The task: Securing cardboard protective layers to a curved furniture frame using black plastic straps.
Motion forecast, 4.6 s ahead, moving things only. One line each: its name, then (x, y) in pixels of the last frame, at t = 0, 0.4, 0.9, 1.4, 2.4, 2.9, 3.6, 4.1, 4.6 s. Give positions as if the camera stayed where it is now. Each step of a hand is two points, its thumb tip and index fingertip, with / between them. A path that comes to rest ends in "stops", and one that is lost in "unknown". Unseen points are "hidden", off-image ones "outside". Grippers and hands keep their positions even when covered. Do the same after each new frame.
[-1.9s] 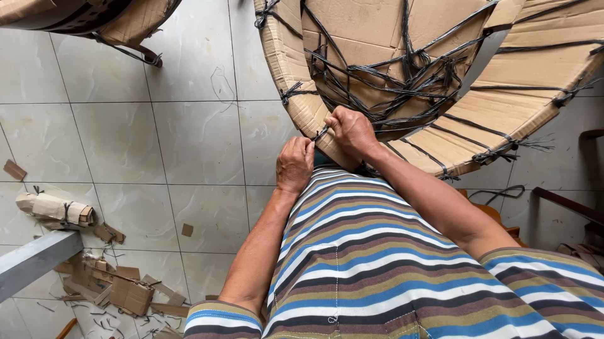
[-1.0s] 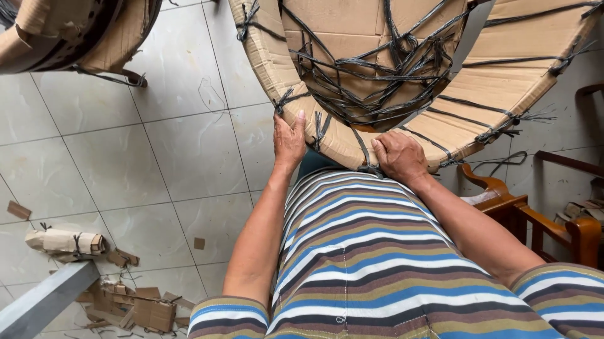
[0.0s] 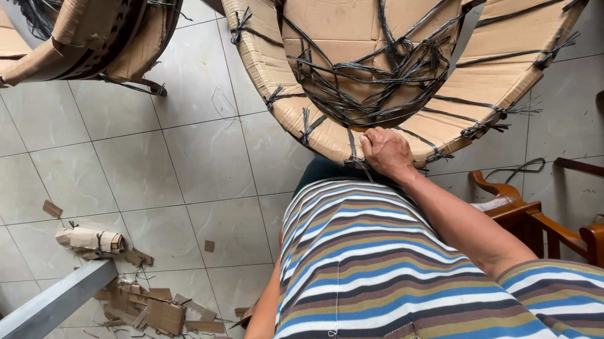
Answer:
black plastic strap: hidden hidden hidden hidden hidden (336, 101) (340, 61) (304, 73) (301, 51)
left hand: (287, 232)/(286, 232) (274, 216)/(274, 217) (219, 96)/(219, 97) (265, 59)/(244, 56) (261, 56)/(237, 61) (258, 52)/(235, 58) (262, 61)/(235, 54) (296, 88)/(299, 84) (256, 53)/(259, 61)
right hand: (363, 138)/(367, 142) (366, 140)/(368, 141) (373, 136)/(376, 136) (383, 135)/(384, 136) (357, 99)/(356, 94) (354, 107)/(352, 105) (375, 57)/(372, 47) (321, 65)/(317, 51) (342, 53)/(340, 42)

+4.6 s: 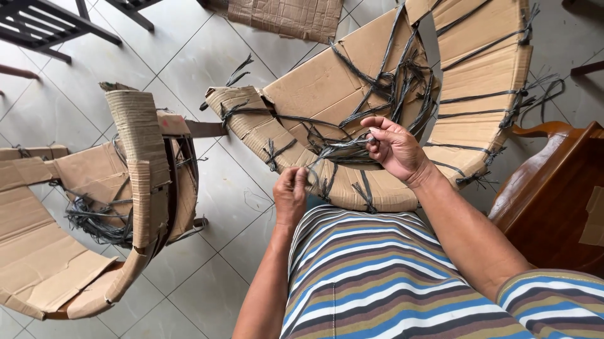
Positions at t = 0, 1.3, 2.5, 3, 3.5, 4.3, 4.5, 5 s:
black plastic strap: (338, 147) (323, 161) (412, 164) (386, 190) (322, 153) (301, 176) (305, 170) (300, 172)
left hand: (303, 169)/(308, 172) (331, 184)/(327, 163) (291, 186)/(294, 186) (303, 189)/(306, 187) (297, 175)/(300, 176) (286, 201)/(287, 206) (299, 173)/(303, 177) (307, 174)/(308, 171)
right hand: (373, 130)/(364, 122) (324, 162)/(321, 176) (387, 87)/(388, 93) (325, 153)/(322, 157) (322, 146)/(326, 149) (320, 177)/(323, 180) (316, 173)/(320, 176) (300, 174)/(306, 179)

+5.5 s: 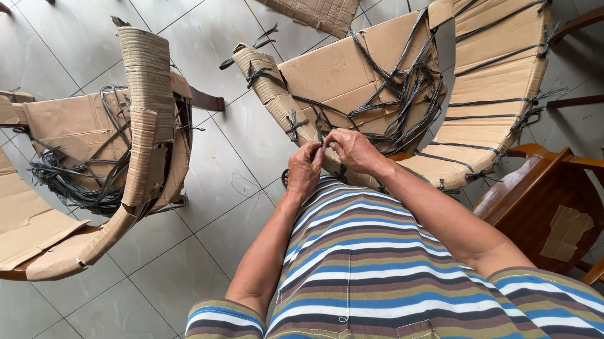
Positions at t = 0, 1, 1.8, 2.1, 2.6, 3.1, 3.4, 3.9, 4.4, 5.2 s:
black plastic strap: (322, 143) (315, 153) (316, 155) (317, 157) (317, 148) (321, 143) (317, 141) (311, 142) stops
left hand: (323, 146)/(324, 146) (303, 146)/(300, 137) (315, 165)/(312, 168) (309, 173)/(309, 177) (300, 163)/(303, 167) (315, 145)/(316, 146) (320, 146)/(319, 144) (312, 142)/(313, 144) (311, 146)/(305, 137) (311, 154)/(306, 137)
right hand: (329, 144)/(326, 145) (321, 154)/(321, 158) (320, 148)/(322, 149) (327, 144)/(335, 147) (334, 138)/(340, 143) (330, 134)/(334, 140) (317, 135)/(321, 144) (320, 144)/(316, 145) (315, 144)/(315, 142) (314, 149)/(317, 150)

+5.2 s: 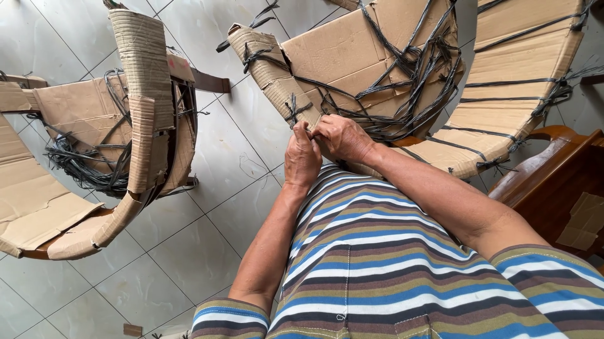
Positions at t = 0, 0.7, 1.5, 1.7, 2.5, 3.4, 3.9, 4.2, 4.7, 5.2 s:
black plastic strap: hidden hidden hidden hidden hidden hidden (356, 128) (362, 124) (369, 137) (348, 162)
left hand: (312, 142)/(306, 124) (318, 143)/(313, 137) (311, 142)/(310, 142) (310, 148)/(310, 148) (358, 145)/(354, 142) (355, 135)/(351, 140) (351, 131)/(348, 136) (353, 132)/(350, 136) (359, 148)/(365, 130) (318, 167)/(314, 168)
right hand: (315, 137)/(318, 138) (317, 135)/(315, 138) (313, 133)/(313, 135) (322, 127)/(323, 129) (357, 152)/(356, 150) (383, 148)/(380, 145) (372, 137)/(363, 129) (367, 132)/(367, 130) (367, 146)/(359, 142) (385, 161)/(386, 166)

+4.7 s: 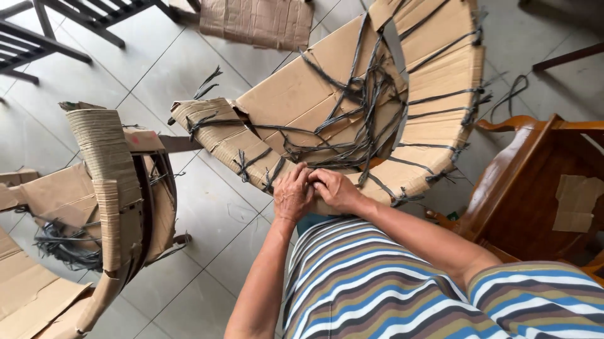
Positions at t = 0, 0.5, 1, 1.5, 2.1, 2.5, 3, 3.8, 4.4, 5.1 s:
black plastic strap: (316, 174) (299, 202) (280, 200) (299, 202) (335, 208) (394, 199) (438, 213) (372, 241) (385, 191) (297, 108)
left hand: (310, 185)/(311, 169) (272, 212)/(270, 214) (198, 241)/(207, 247) (164, 242)/(178, 253) (187, 218)/(207, 228) (275, 210)/(283, 214) (332, 236)/(339, 245) (335, 250)/(343, 259) (243, 268)/(254, 270) (236, 239)/(243, 237)
right hand: (314, 183)/(307, 181) (331, 195)/(334, 199) (353, 154)/(361, 165) (427, 149)/(425, 172) (471, 189)/(464, 206) (503, 185)/(496, 201) (532, 171)/(532, 171) (388, 235)/(387, 239) (348, 141)/(351, 146) (302, 112)/(300, 111)

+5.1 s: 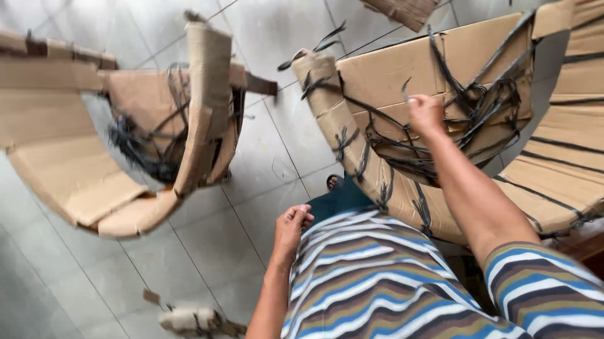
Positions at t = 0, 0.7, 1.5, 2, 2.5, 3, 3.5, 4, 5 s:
black plastic strap: (408, 94) (354, 117) (354, 100) (355, 109) (330, 118) (328, 105) (339, 103) (334, 115) (327, 117)
left hand: (305, 208)/(310, 208) (335, 134)/(334, 136) (295, 136)/(295, 149) (303, 124)/(311, 135) (337, 130)/(341, 119) (330, 115)/(333, 112) (328, 109)/(333, 106) (338, 122)/(342, 118) (325, 101)/(329, 115)
right hand: (411, 101)/(408, 98) (355, 115)/(350, 117) (400, 114)/(396, 124) (387, 125)/(381, 132) (332, 117)/(335, 127) (331, 101)/(331, 86) (363, 88)/(358, 99) (335, 102)/(333, 103) (327, 122)/(328, 114)

